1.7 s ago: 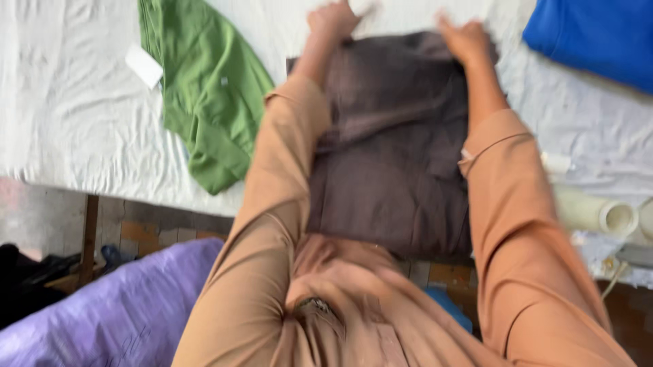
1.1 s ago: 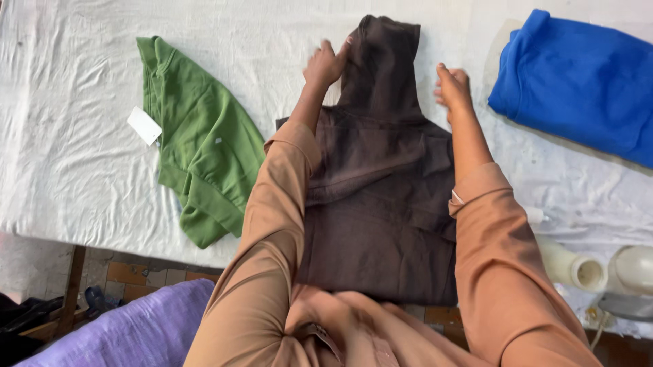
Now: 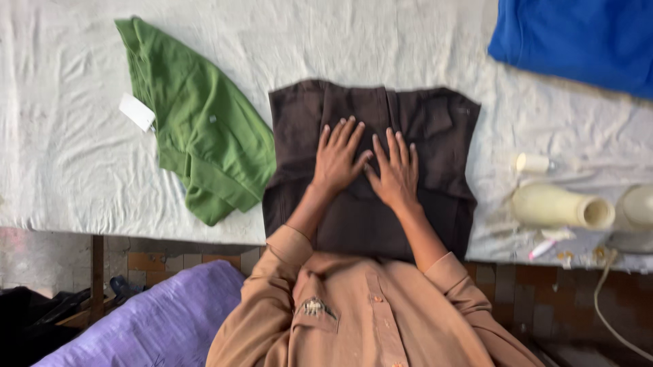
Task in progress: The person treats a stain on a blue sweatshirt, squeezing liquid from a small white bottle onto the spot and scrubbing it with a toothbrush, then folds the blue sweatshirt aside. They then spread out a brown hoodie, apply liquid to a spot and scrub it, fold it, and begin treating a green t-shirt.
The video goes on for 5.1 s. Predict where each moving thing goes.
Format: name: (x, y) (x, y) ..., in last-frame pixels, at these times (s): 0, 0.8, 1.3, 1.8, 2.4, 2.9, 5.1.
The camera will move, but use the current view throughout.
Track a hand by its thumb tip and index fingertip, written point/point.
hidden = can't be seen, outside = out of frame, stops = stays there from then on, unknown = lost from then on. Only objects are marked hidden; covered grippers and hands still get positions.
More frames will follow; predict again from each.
brown hoodie: (371, 171) (371, 183) (382, 148) (377, 140) (318, 144) (373, 135) (526, 79)
left hand: (367, 151)/(359, 122) (291, 263)/(293, 264) (289, 75)/(298, 80) (301, 146)/(282, 134) (326, 164)/(350, 167) (259, 115)/(270, 96) (233, 161)/(184, 173)
right hand: (369, 165)/(379, 138) (442, 276)/(440, 269) (486, 101)/(481, 102) (391, 180)/(408, 146) (386, 43)/(387, 12) (504, 92)/(499, 77) unknown

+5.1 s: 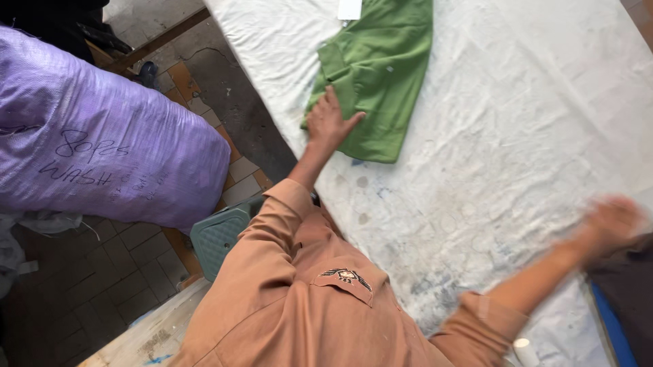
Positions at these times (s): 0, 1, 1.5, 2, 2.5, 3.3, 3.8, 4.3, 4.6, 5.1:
green sweatshirt: (375, 76) (541, 151) outside outside (463, 206) (452, 205) (454, 207) (464, 210) (466, 210) (454, 214)
left hand: (361, 113)/(327, 79) (524, 7)/outside outside (594, 62)/(637, 77) (341, 185)/(363, 190) (431, 94)/(428, 70) (399, 203)/(416, 174) (362, 242)/(378, 240) (368, 238)/(377, 238) (359, 275)/(366, 276)

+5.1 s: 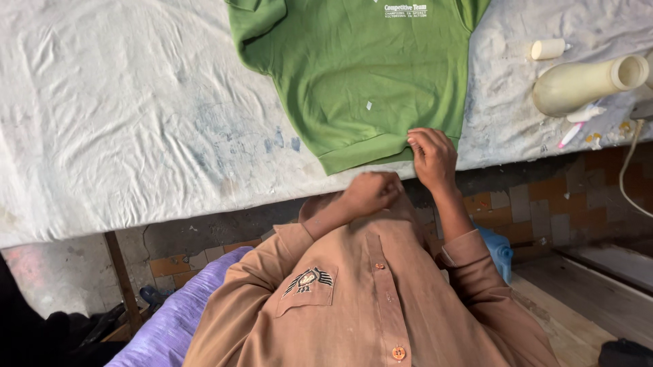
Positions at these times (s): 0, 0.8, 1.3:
green sweatshirt: (369, 71) outside (392, 54)
left hand: (394, 188)/(398, 181) (345, 17)/outside (405, 141)/(405, 124)
right hand: (410, 138)/(411, 136) (467, 33)/(472, 26) (519, 121)/(572, 108)

